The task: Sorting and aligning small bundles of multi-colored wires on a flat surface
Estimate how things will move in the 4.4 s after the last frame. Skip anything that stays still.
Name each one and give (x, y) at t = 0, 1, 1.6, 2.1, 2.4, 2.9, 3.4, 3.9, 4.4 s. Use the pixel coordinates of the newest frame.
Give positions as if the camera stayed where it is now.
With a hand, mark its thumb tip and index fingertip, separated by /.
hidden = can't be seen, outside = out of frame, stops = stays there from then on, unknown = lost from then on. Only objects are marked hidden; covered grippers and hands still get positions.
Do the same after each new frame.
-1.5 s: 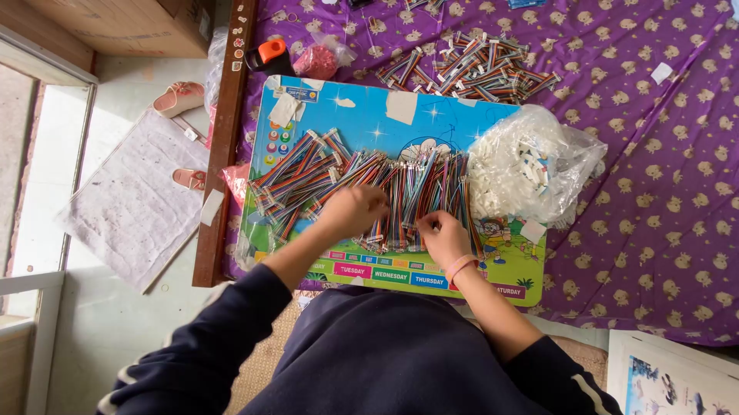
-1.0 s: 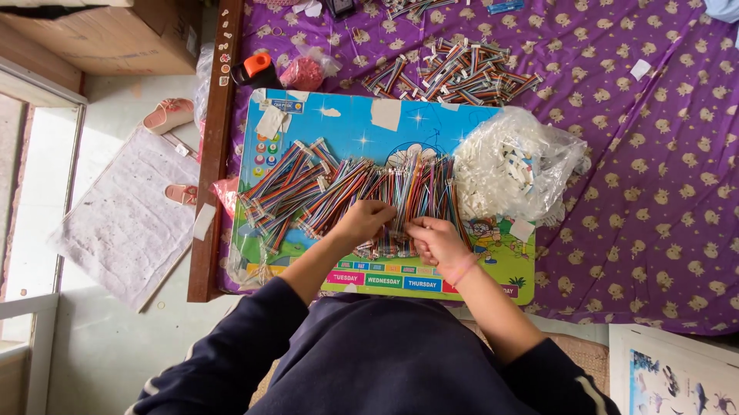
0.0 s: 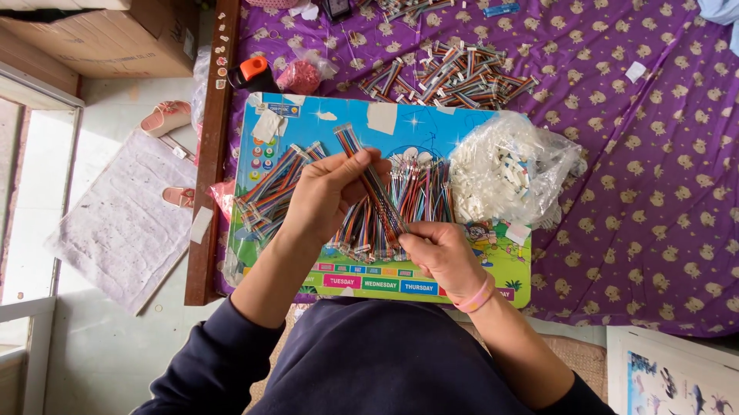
multi-colored wire bundle: (369, 182) (387, 237) (378, 242) (379, 241) (371, 239) (367, 249) (366, 251) (360, 251) (356, 254)
handful of small white connectors: hidden hidden hidden hidden (435, 230) (441, 238) (434, 243) (431, 249) (430, 253)
left hand: (370, 152)/(378, 155) (410, 215)/(408, 228) (414, 213)/(416, 225) (414, 218)/(417, 228) (405, 213)/(407, 226) (404, 234)/(401, 247) (403, 237)/(400, 250) (398, 241)/(399, 251) (396, 243)/(398, 250)
right hand: (403, 242)/(394, 240) (417, 188)/(403, 191) (415, 191)/(406, 190) (418, 198)/(410, 201) (428, 186)/(403, 186) (419, 219)/(405, 193) (413, 226)/(401, 199) (404, 226)/(395, 209) (408, 232)/(396, 223)

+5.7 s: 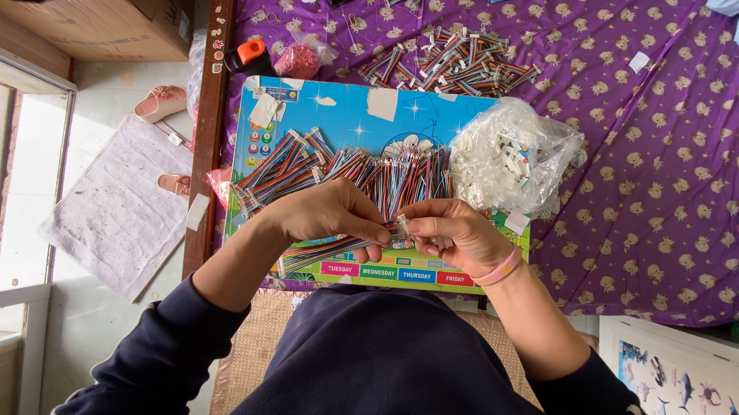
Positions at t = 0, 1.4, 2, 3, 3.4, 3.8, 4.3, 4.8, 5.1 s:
multi-colored wire bundle: (341, 246) (341, 250) (333, 253) (330, 233) (336, 220) (286, 177) hidden hidden hidden
multi-colored wire bundle: hidden hidden hidden hidden hidden hidden hidden (398, 189) (416, 150)
handful of small white connectors: (440, 242) (439, 247) hidden hidden hidden hidden hidden hidden (455, 250)
left hand: (388, 242)/(392, 242) (385, 247)/(393, 247) (385, 239)/(387, 244) (377, 228)/(374, 248) (374, 219)/(372, 239) (323, 168)/(323, 155) (379, 218)/(382, 232) (396, 203)/(408, 213) (425, 208)/(429, 222)
right hand: (412, 228)/(400, 215) (409, 236)/(399, 223) (399, 229)/(395, 223) (387, 228)/(386, 223) (397, 213)/(393, 210) (379, 244)/(396, 247) (393, 228)/(402, 235) (422, 213)/(410, 216) (436, 221)/(420, 237)

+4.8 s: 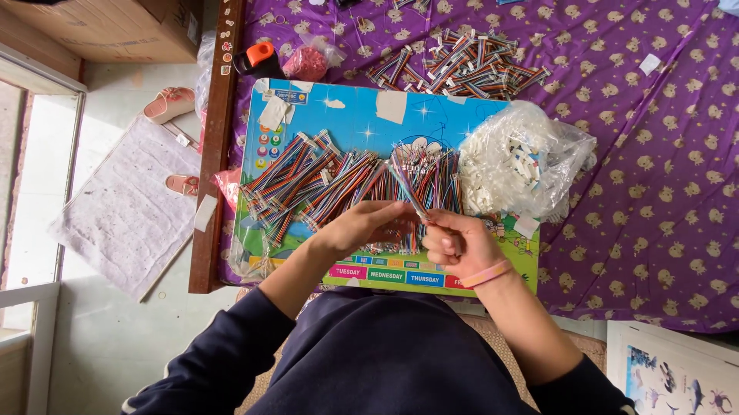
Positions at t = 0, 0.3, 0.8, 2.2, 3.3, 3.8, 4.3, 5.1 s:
colorful cartoon lap table: (388, 188) (388, 188) (388, 188) (374, 208) stops
multi-colored wire bundle: (408, 190) (426, 151) (426, 151) (426, 151) (432, 193) (415, 177) (393, 188) (403, 220)
left hand: (406, 204)/(418, 214) (436, 209)/(440, 223) (416, 194)/(412, 190) (216, 218)/(229, 250) (420, 195)/(419, 204) (422, 217)/(429, 226) (406, 186)/(411, 202) (430, 207)/(429, 219)
right hand: (432, 214)/(420, 217) (447, 222)/(431, 239) (426, 209)/(424, 220) (510, 275)/(516, 312) (469, 192)/(472, 162) (409, 230)/(411, 240) (397, 246)/(407, 260) (419, 189)/(414, 201)

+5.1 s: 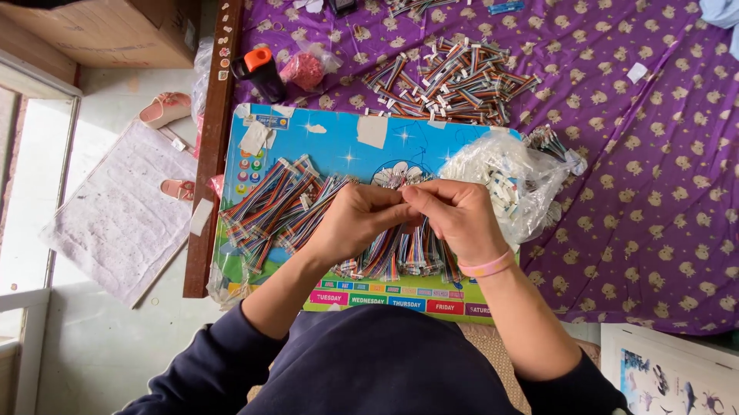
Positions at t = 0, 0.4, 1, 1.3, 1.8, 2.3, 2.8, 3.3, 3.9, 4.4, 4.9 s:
multi-colored wire bundle: (395, 221) (390, 234) (384, 236) (382, 246) (365, 240) (367, 252) (367, 251) (356, 258) (350, 255) (345, 250) (346, 248)
handful of small white connectors: hidden hidden hidden hidden (434, 232) (436, 240) (431, 247) (437, 253) (436, 253) (437, 255) hidden
left hand: (420, 208)/(419, 220) (422, 214)/(412, 234) (416, 216)/(408, 236) (419, 215)/(417, 233) (396, 218)/(397, 227) (404, 236)/(406, 243) (405, 239)/(407, 247) (400, 248)/(400, 251) (395, 249)/(394, 250) stops
right hand: (410, 191)/(405, 203) (419, 191)/(408, 201) (415, 189)/(403, 203) (414, 189)/(406, 198) (419, 208)/(409, 191) (420, 212)/(413, 200) (409, 220)/(402, 215) (417, 234)/(407, 224) (415, 234)/(405, 221) (416, 233)/(406, 223) (411, 242)/(405, 238)

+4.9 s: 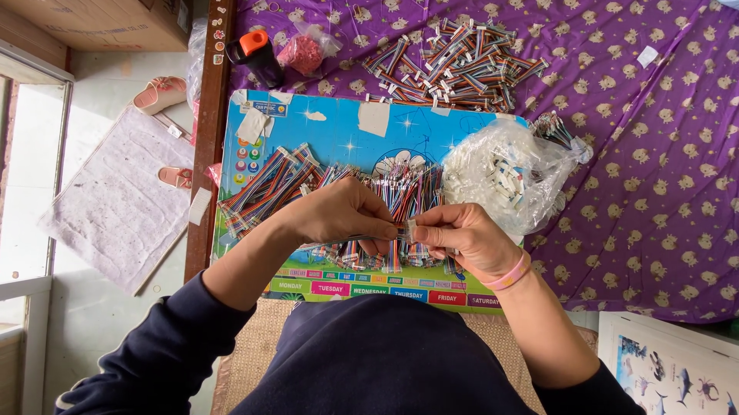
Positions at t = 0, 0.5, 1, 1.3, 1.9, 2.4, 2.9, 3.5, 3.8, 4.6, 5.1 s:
multi-colored wire bundle: (348, 236) (351, 237) (353, 228) (354, 231) (358, 216) (360, 205) (292, 181) stops
multi-colored wire bundle: hidden hidden hidden hidden hidden hidden hidden (394, 215) (404, 189) (397, 228) (394, 237)
left hand: (396, 234)/(395, 238) (395, 234)/(394, 237) (397, 225)/(396, 233) (396, 229)/(398, 243) (403, 217)/(406, 215) (396, 215)/(394, 215) (317, 176)/(315, 174) (388, 226)/(371, 244) (406, 215)/(407, 221) (423, 200)/(418, 218) (428, 214)/(421, 227)
right hand: (415, 231)/(408, 226) (414, 226)/(405, 219) (410, 221)/(405, 217) (413, 226)/(407, 221) (421, 213)/(415, 207) (422, 207)/(417, 202) (403, 221)/(398, 231) (389, 233)/(389, 249) (407, 227)/(400, 233) (432, 179)/(424, 197) (420, 185)/(414, 195)

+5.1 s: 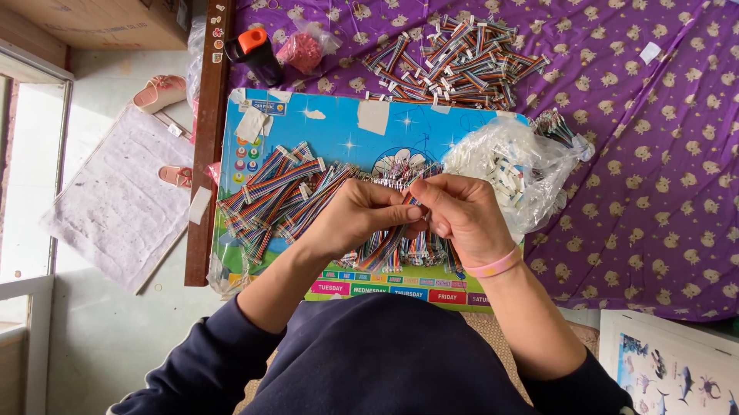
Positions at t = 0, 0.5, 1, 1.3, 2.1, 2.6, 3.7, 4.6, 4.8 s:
multi-colored wire bundle: (390, 236) (371, 228) (370, 241) (372, 253) (349, 241) (348, 238) (350, 241) (351, 234) (348, 233)
left hand: (424, 213)/(417, 226) (404, 204)/(406, 216) (409, 229)/(409, 238) (409, 247)/(411, 254) (394, 235)/(395, 239) (396, 235)/(394, 237) (396, 233)/(394, 240) (400, 230)/(396, 249) (399, 238)/(390, 254)
right hand: (417, 183)/(411, 193) (429, 202)/(417, 182) (420, 208)/(415, 204) (408, 210)/(401, 213) (417, 215)/(404, 204) (417, 221)/(407, 211) (408, 220)/(403, 217) (410, 227)/(407, 226) (404, 230)/(401, 230)

